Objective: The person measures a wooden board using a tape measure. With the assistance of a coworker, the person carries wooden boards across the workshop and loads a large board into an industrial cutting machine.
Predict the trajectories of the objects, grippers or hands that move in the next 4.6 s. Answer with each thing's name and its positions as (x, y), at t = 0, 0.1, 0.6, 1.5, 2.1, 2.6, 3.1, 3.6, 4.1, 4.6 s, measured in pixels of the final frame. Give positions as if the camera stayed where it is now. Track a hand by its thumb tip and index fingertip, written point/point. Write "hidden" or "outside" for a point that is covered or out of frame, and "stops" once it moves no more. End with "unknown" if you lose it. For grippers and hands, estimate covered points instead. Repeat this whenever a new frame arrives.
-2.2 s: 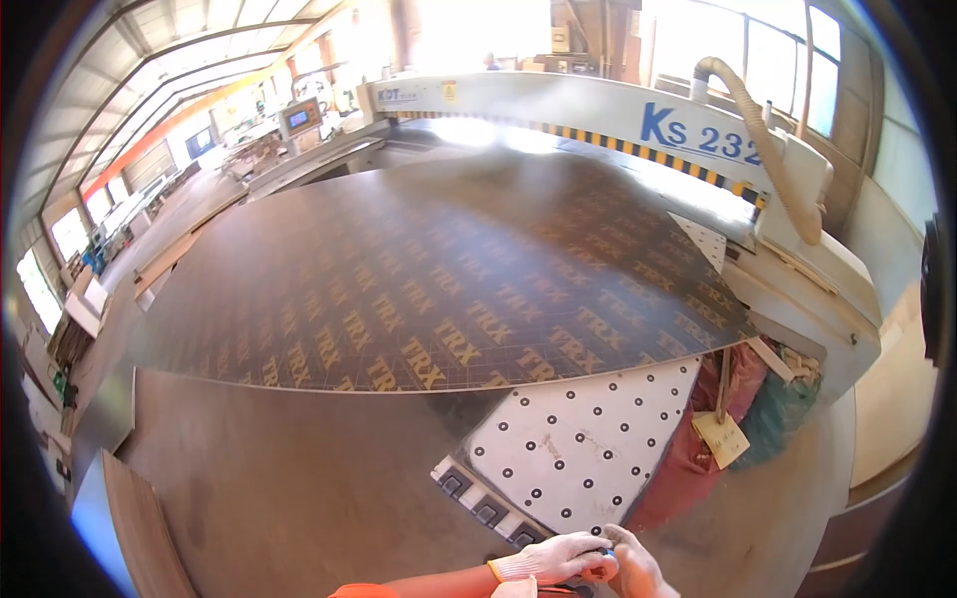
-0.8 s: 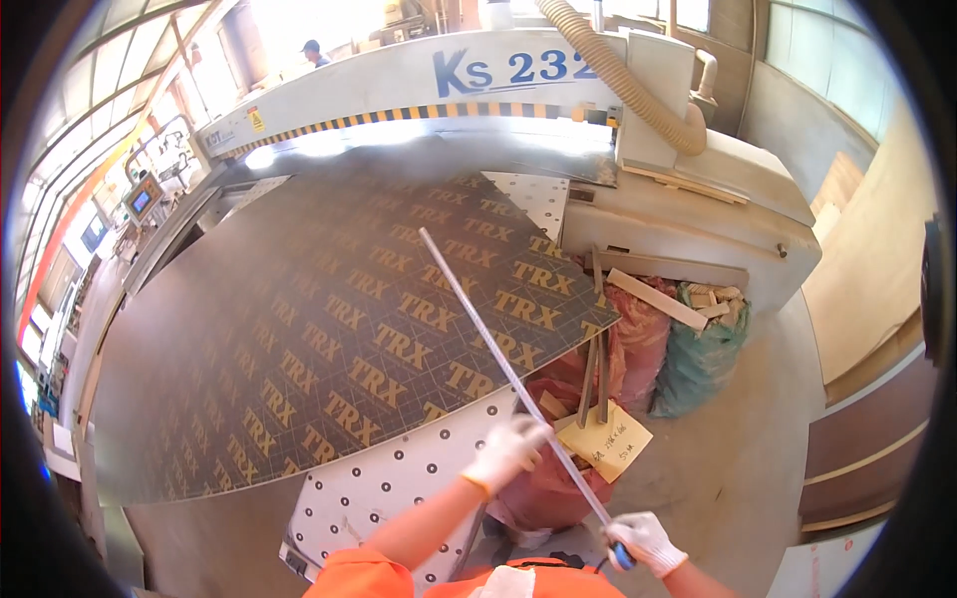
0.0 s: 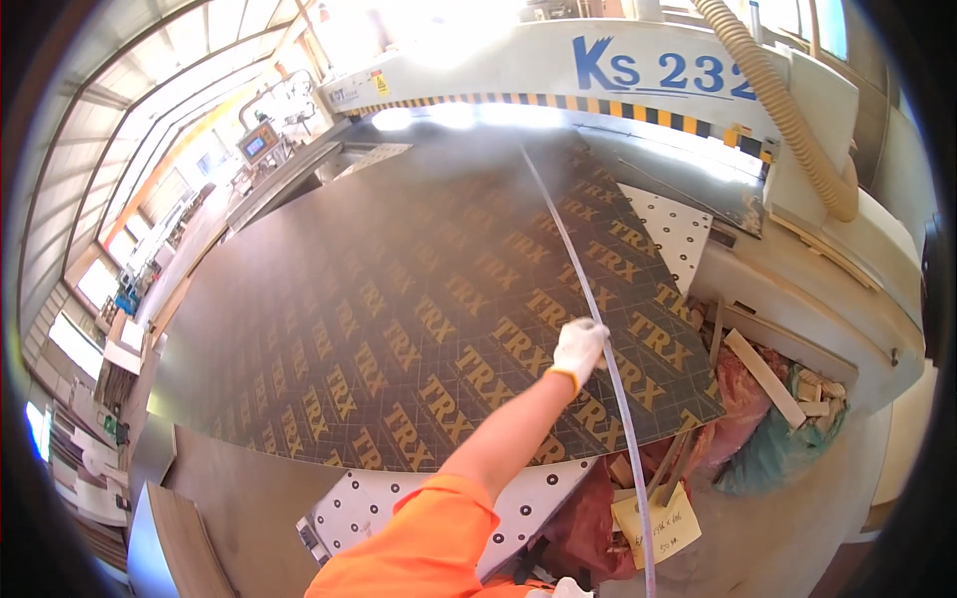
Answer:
blue and white tape measure: (636, 471) (641, 459) (680, 505) (664, 430) (685, 430) (681, 425) (681, 476) (679, 483) (680, 479) (688, 479)
left hand: (608, 330)/(610, 336) (604, 318)/(602, 321) (557, 346)/(542, 318) (555, 345)/(544, 319) (560, 344)/(548, 318) (550, 343)/(540, 318) (551, 343)/(545, 320) (538, 342)/(530, 316) (534, 339)/(526, 314) (545, 344)/(540, 319)
right hand: outside outside (677, 470)/(669, 481) (664, 394)/(657, 403) (682, 395)/(675, 404) (674, 392)/(668, 403) (682, 443)/(672, 456) stops

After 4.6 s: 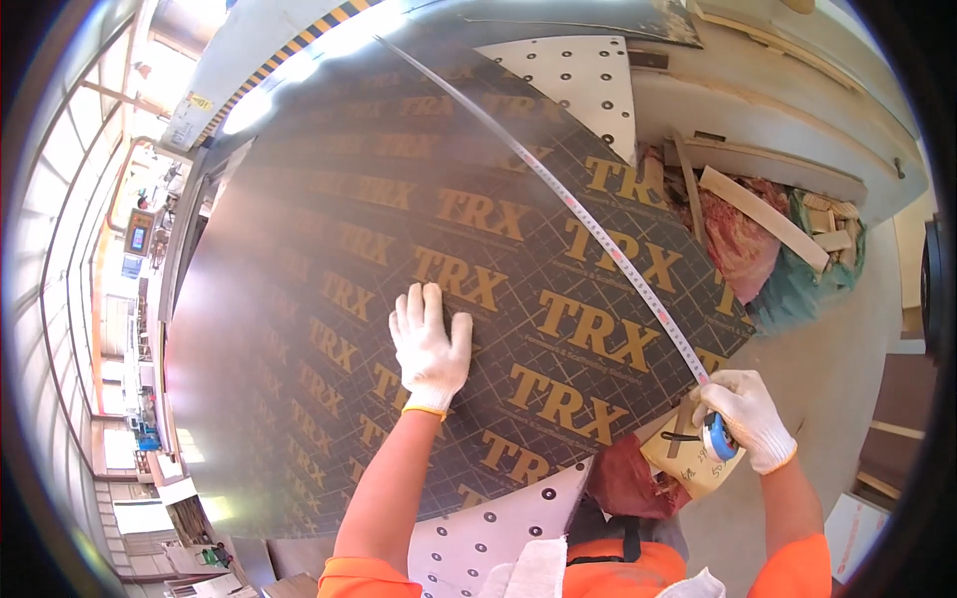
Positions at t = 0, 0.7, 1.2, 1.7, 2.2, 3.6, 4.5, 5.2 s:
blue and white tape measure: (719, 437) (714, 438) (711, 440) (711, 440) (680, 463) outside (295, 575) (249, 548)
left hand: (457, 318)/(434, 289) (445, 313)/(423, 286) (442, 313)/(418, 286) (445, 311)/(420, 283) (475, 303)/(451, 288) outside unknown
right hand: (705, 392)/(696, 403) (703, 387)/(693, 406) (703, 389)/(692, 406) (704, 388)/(691, 403) (660, 419)/(649, 424) outside (285, 566)/(285, 562) (241, 540)/(242, 538)

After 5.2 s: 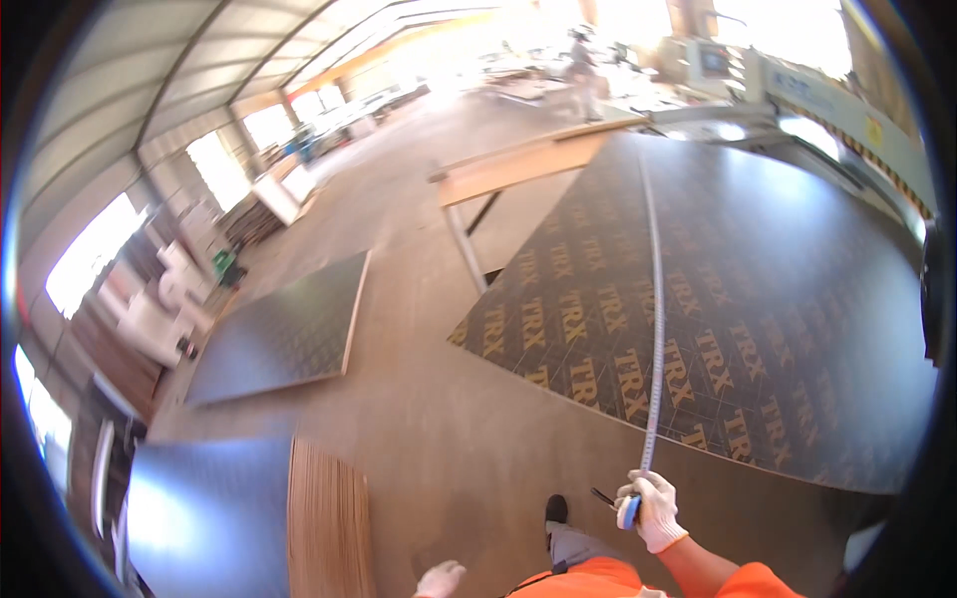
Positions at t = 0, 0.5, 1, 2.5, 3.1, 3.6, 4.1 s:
blue and white tape measure: (628, 510) (553, 426) (479, 386) (451, 373) stops
left hand: (470, 563)/(466, 560) (456, 437)/(458, 440) (460, 343)/(461, 348) (446, 342)/(449, 345) stops
right hand: (647, 484)/(641, 478) (568, 402)/(564, 399) (500, 368)/(497, 370) (479, 364)/(474, 366) stops

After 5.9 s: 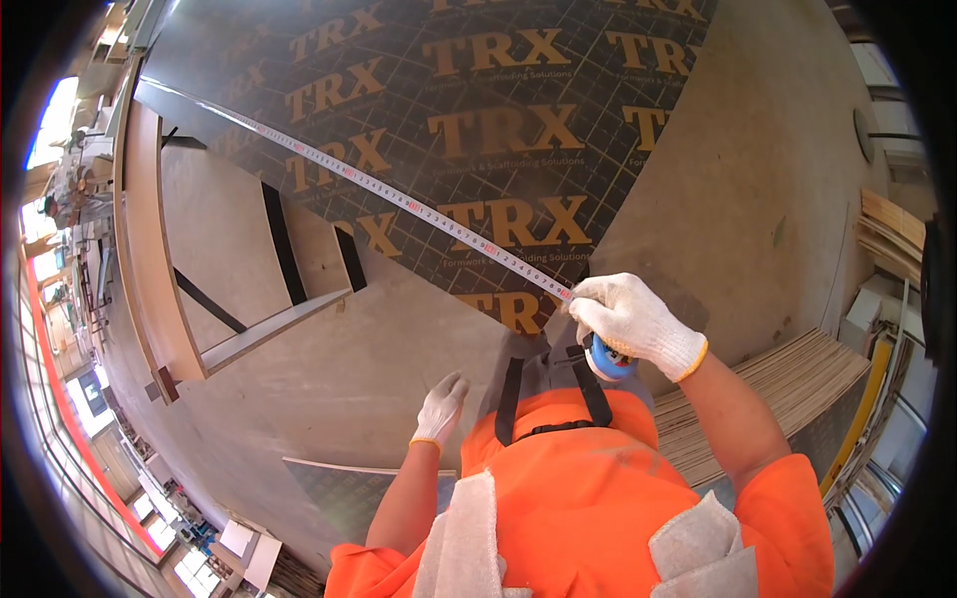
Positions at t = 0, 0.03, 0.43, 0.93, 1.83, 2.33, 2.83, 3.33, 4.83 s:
blue and white tape measure: (610, 356) (610, 356) (609, 355) (607, 364) (608, 368) (607, 378) (681, 367) (822, 270) (903, 251)
left hand: (465, 381)/(455, 374) (465, 381)/(455, 374) (465, 382)/(457, 375) (497, 350)/(502, 337) (508, 332)/(514, 324) (481, 333)/(486, 315) (390, 262)/(440, 223) (802, 77)/(813, 99) (842, 136)/(833, 133)
right hand: (578, 308)/(571, 318) (578, 308)/(572, 318) (580, 308)/(576, 318) (581, 311)/(575, 321) (585, 314)/(584, 324) (576, 323)/(569, 338) (663, 332)/(640, 326) (827, 231)/(814, 241) (906, 250)/(902, 247)

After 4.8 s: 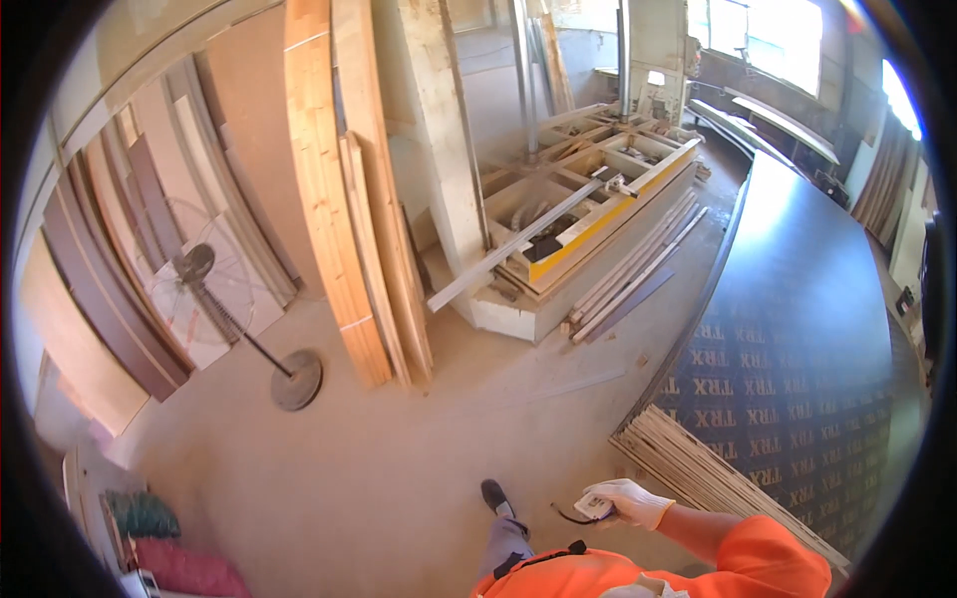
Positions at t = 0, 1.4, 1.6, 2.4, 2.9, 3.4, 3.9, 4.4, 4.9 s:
blue and white tape measure: (595, 507) (586, 249) hidden hidden hidden hidden hidden hidden hidden
left hand: outside (476, 403)/(473, 411) (488, 410)/(485, 416) (464, 521)/(464, 524) (444, 534)/(458, 537) outside unknown
right hand: (591, 502)/(583, 498) (580, 250)/(591, 252) (580, 283)/(586, 285) (444, 368)/(447, 371) (308, 470)/(312, 474) (242, 597)/outside unknown

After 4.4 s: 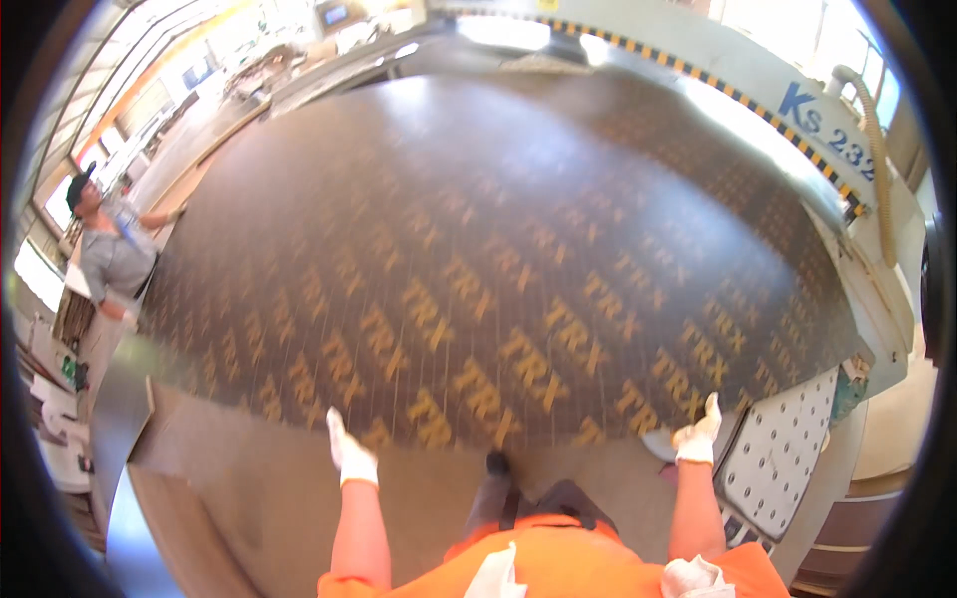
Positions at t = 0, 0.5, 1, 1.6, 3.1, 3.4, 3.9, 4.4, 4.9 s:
large dark TRX-printed plywood board: (486, 239) (537, 209) (515, 224) (414, 239) (523, 245) (513, 253) (721, 215) (784, 199) (784, 199)
left hand: (329, 411)/(339, 412) (331, 447)/(335, 460) (321, 447)/(331, 468) (337, 445)/(351, 467) (452, 435)/(430, 414) (479, 429)/(458, 414) (720, 385)/(705, 348) (734, 366)/(723, 331) (740, 365)/(725, 333)
right hand: (716, 390)/(695, 382) (716, 401)/(696, 401) (718, 388)/(695, 387) (722, 386)/(702, 384) (686, 337)/(691, 311) (690, 335)/(696, 309) (737, 338)/(732, 316) (897, 163)/(900, 148) (872, 143)/(873, 143)

